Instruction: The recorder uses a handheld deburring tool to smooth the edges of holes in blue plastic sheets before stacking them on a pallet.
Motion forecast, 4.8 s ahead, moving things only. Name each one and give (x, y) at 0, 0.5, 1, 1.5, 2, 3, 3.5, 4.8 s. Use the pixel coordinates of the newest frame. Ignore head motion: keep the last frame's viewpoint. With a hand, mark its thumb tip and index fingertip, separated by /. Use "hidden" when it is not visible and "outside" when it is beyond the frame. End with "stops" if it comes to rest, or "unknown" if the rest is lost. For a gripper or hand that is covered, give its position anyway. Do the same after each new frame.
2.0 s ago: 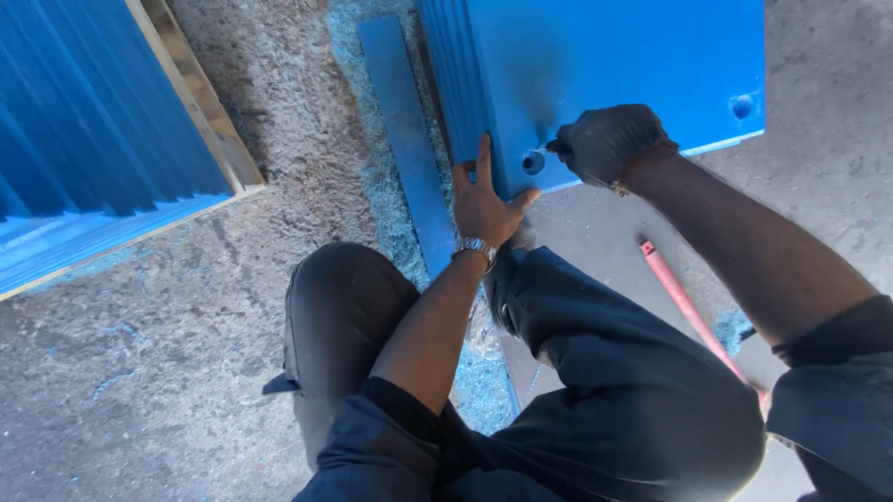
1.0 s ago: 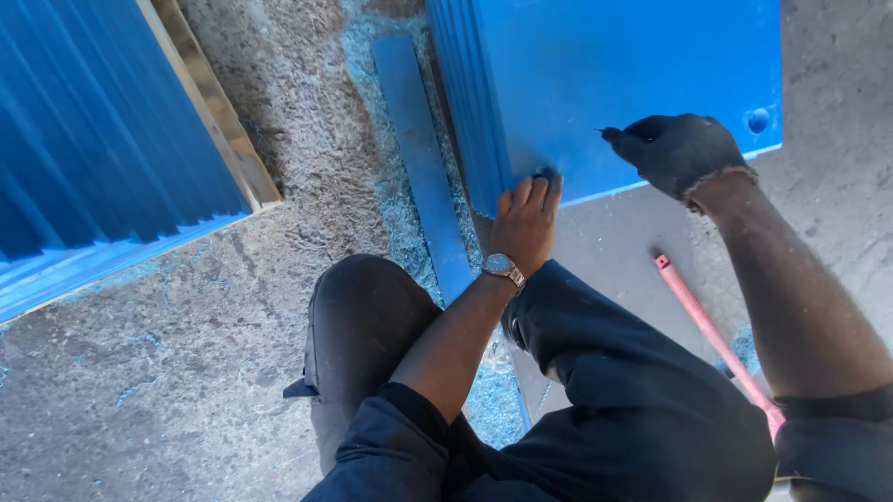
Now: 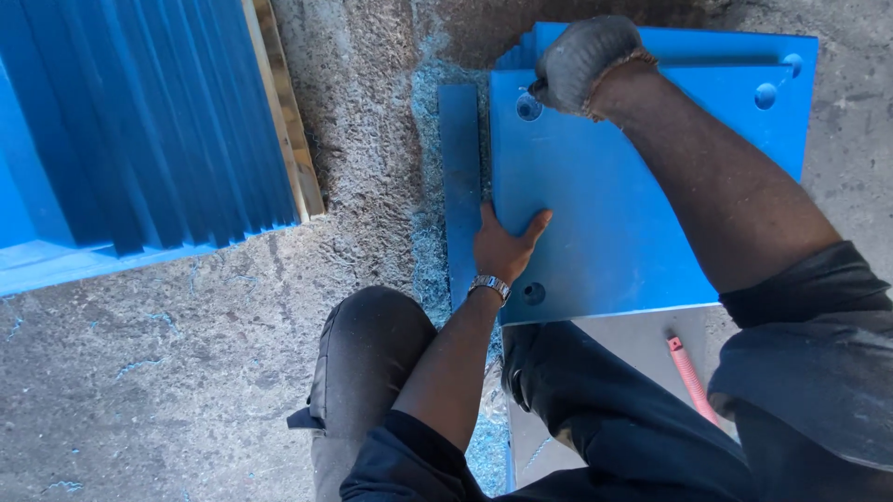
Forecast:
handheld deburring tool: (539, 88) (555, 99) (620, 134) (696, 175) (764, 171) (823, 152) (804, 318) (741, 349)
blue plastic sheet with four holes: (642, 192) (635, 199) (634, 200) (641, 211) (626, 240) (665, 202) (694, 200) (658, 206)
left hand: (549, 220)/(501, 205) (545, 220)/(494, 199) (546, 220)/(482, 178) (539, 226)/(476, 175) (523, 225)/(461, 180) (672, 255)/(678, 188) (608, 221)/(587, 155) (556, 205)/(487, 170)
right hand: (535, 94)/(554, 80) (553, 101)/(572, 91) (550, 95)/(551, 88) (700, 173)/(696, 172) (769, 179)/(774, 178) (814, 146)/(832, 172) (818, 321)/(812, 307) (749, 345)/(756, 369)

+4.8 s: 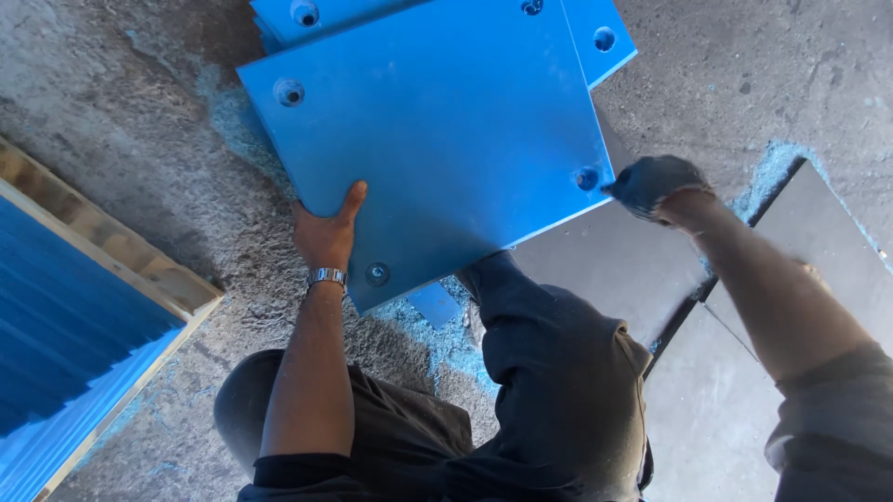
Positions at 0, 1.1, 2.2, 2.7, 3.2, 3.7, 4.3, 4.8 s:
handheld deburring tool: (613, 188) (495, 96) outside outside outside outside outside (306, 165)
blue plastic sheet with four holes: (433, 132) (246, 215) outside outside outside outside outside outside
left hand: (361, 188)/(308, 196) outside outside outside outside outside outside (94, 467)/(32, 465)
right hand: (613, 181)/(637, 196) (509, 142)/(493, 117) outside outside outside outside outside (309, 194)/(311, 170)

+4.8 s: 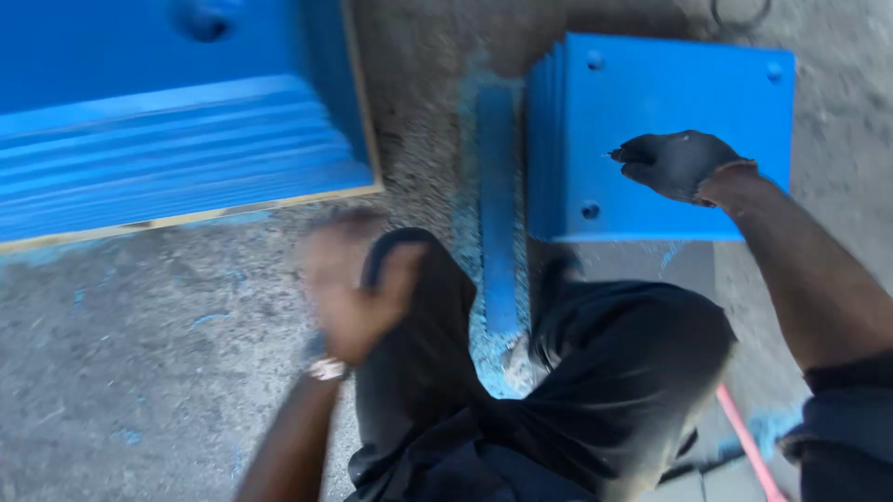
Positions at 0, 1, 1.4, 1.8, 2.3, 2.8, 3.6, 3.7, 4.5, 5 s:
handheld deburring tool: (628, 155) (615, 215) (627, 205) (651, 181) (577, 111) (559, 96) (560, 127) (605, 91) (800, 143) (791, 168)
blue plastic sheet with four holes: (677, 137) (677, 137) (677, 137) (687, 117) (643, 160) (627, 165) (630, 156) (631, 152) (656, 160) (651, 160)
left hand: (412, 254)/(383, 223) (603, 223)/(571, 184) (600, 222)/(572, 181) (599, 229)/(603, 211) (562, 196)/(532, 161) (559, 193)/(512, 188) (556, 188)/(502, 159) (552, 186)/(503, 154) (649, 275)/(677, 203) (648, 270)/(688, 257)
right hand: (620, 176)/(617, 159) (630, 245)/(630, 239) (624, 203)/(642, 214) (649, 178)/(660, 188) (578, 114)/(603, 131) (558, 99)/(580, 103) (561, 130)/(584, 128) (598, 92)/(608, 100) (798, 141)/(815, 146) (793, 167)/(806, 187)

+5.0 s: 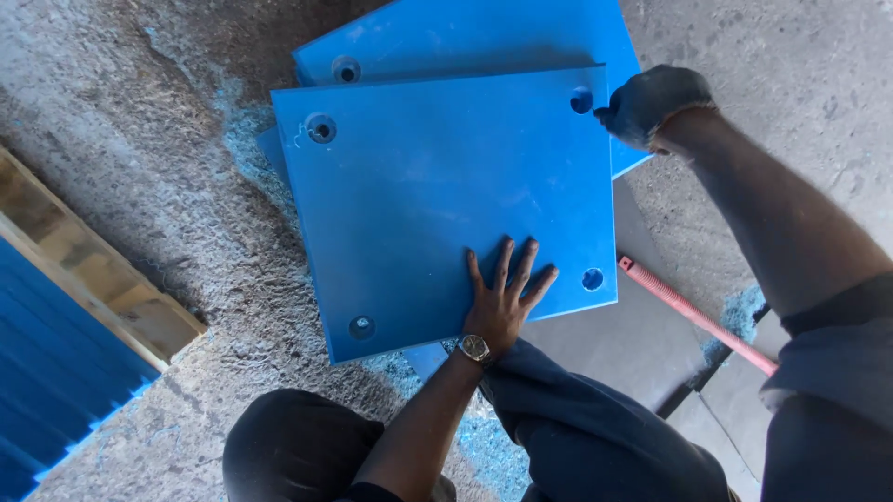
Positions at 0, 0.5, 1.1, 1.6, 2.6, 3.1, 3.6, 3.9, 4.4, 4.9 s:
handheld deburring tool: (604, 113) (600, 91) (605, 265) (600, 279) (641, 242) hidden hidden hidden hidden outside
blue plastic sheet with four holes: (453, 206) (447, 204) (442, 196) (434, 194) (441, 214) (470, 237) (123, 310) outside outside hidden
left hand: (529, 293)/(556, 268) (522, 291)/(552, 265) (514, 283)/(546, 253) (508, 277)/(545, 253) (304, 255)/(252, 274) (303, 327)/(292, 304) outside unknown
right hand: (604, 115)/(628, 124) (593, 94)/(622, 98) (604, 268)/(615, 266) (598, 285)/(611, 290) (625, 243)/(618, 257) (630, 271)/(619, 257) (532, 241)/(514, 221) (315, 163)/(308, 147) outside outside

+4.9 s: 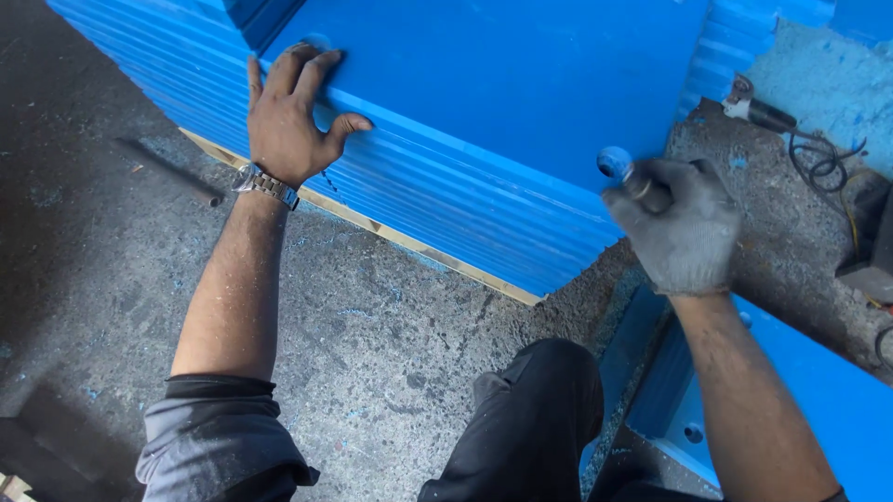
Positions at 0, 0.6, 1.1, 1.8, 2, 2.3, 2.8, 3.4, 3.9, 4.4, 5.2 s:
handheld deburring tool: (646, 190) (624, 194) (770, 287) (748, 448) (751, 443) (744, 439) (763, 459) (789, 485) (804, 496) (758, 360) (729, 350)
blue plastic sheet with four holes: (488, 56) (478, 66) (472, 97) hidden hidden hidden hidden hidden hidden hidden hidden
blue plastic sheet with four holes: (823, 418) (823, 418) (823, 418) (823, 418) (823, 418) (823, 418) (823, 418) outside (891, 421) (891, 409) (858, 383)
left hand: (376, 132)/(336, 56) (367, 122)/(331, 52) (351, 140)/(332, 83) (707, 459)/(684, 405) (710, 455)/(688, 403) (708, 457)/(689, 403) (709, 459)/(691, 407) (713, 449)/(696, 389) (659, 454)/(650, 388) (686, 433)/(648, 391) (693, 427)/(665, 369)
right hand: (630, 175)/(661, 164) (605, 221)/(617, 153) (738, 304)/(763, 279) (743, 457)/(756, 465) (746, 437)/(766, 454) (744, 444)/(760, 456) (734, 491)/(735, 488) (772, 481)/outside (805, 496)/outside (755, 361)/(764, 368) (757, 378)/(758, 368)

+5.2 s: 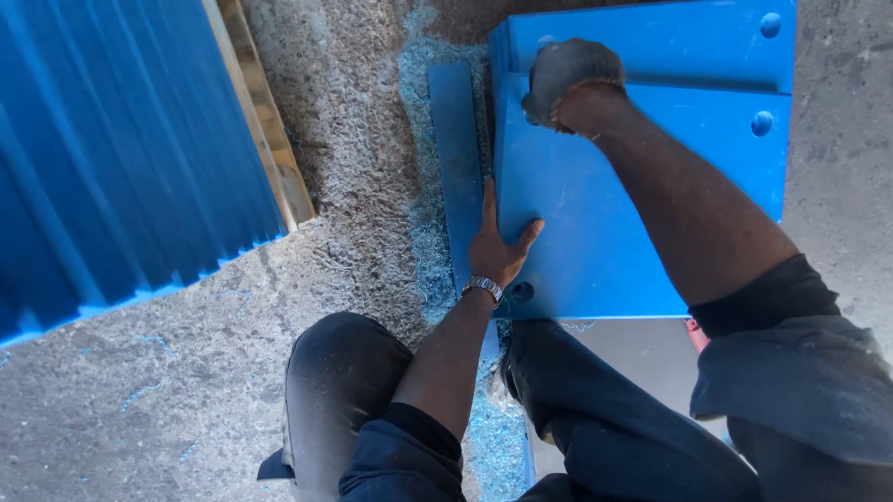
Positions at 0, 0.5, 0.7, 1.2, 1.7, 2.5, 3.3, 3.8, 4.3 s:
handheld deburring tool: (527, 105) (675, 108) (814, 139) (832, 102) (825, 174) (813, 295) (771, 320) (783, 294) (820, 307)
blue plastic sheet with four holes: (639, 199) (669, 198) (700, 192) (712, 170) (722, 152) (734, 152) (744, 166) (743, 168) (743, 158)
left hand: (541, 224)/(487, 178) (555, 211)/(501, 166) (591, 199)/(582, 149) (708, 151)/(714, 61) (708, 149)/(717, 56) (720, 150)/(727, 59) (728, 131)/(741, 37) (724, 130)/(738, 35) (711, 127)/(721, 39)
right hand: (568, 115)/(563, 103) (672, 117)/(682, 107) (801, 142)/(814, 157) (822, 110)/(845, 111) (809, 141)/(818, 159) (814, 304)/(815, 303) (760, 325)/(773, 348) (777, 296)/(786, 313) (807, 312)/(792, 324)

